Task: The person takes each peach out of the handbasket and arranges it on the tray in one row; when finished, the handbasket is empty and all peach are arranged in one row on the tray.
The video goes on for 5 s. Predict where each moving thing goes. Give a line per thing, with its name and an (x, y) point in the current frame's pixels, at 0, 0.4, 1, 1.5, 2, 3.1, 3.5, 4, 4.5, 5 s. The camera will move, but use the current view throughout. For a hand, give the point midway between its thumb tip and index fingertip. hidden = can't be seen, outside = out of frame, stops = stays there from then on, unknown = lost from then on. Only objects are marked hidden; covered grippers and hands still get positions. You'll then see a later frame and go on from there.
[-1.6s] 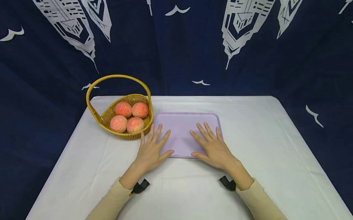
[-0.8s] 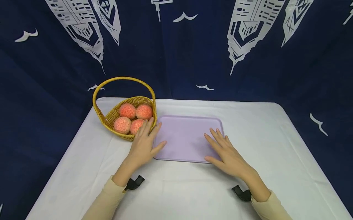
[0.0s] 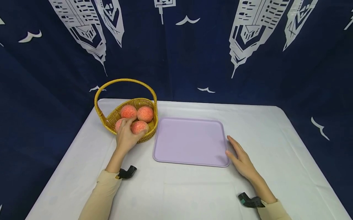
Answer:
pink peach: (140, 128) (140, 128) (142, 128) (142, 128) (140, 126) (207, 128) (216, 132) (218, 135) stops
left hand: (145, 123) (145, 124) (146, 125) (147, 125) (144, 122) (213, 125) (222, 129) (224, 132) (223, 132) (192, 127)

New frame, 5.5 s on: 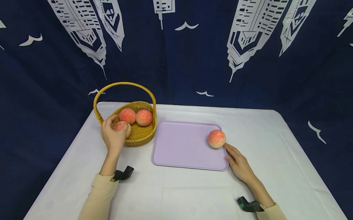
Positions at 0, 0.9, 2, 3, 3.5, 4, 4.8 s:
pink peach: (122, 129) (122, 130) (121, 125) (174, 126) (195, 131) (198, 134) (201, 136)
left hand: (127, 119) (125, 124) (127, 123) (180, 125) (200, 130) (203, 133) (205, 135)

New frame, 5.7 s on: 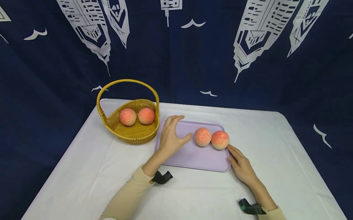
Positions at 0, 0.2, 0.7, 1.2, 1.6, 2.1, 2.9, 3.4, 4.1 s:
pink peach: (128, 117) (128, 117) (128, 117) (128, 117) (129, 117) (128, 115) (139, 107) (178, 126) (183, 134)
left hand: (190, 125) (160, 115) (130, 111) (131, 113) (132, 114) (132, 113) (144, 106) (182, 125) (188, 133)

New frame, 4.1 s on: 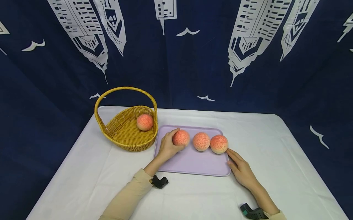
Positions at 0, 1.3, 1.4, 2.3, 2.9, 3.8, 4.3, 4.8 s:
pink peach: (145, 122) (145, 122) (145, 122) (145, 122) (144, 119) (167, 139) stops
left hand: (186, 138) (150, 117) (148, 116) (149, 119) (148, 118) (171, 138) stops

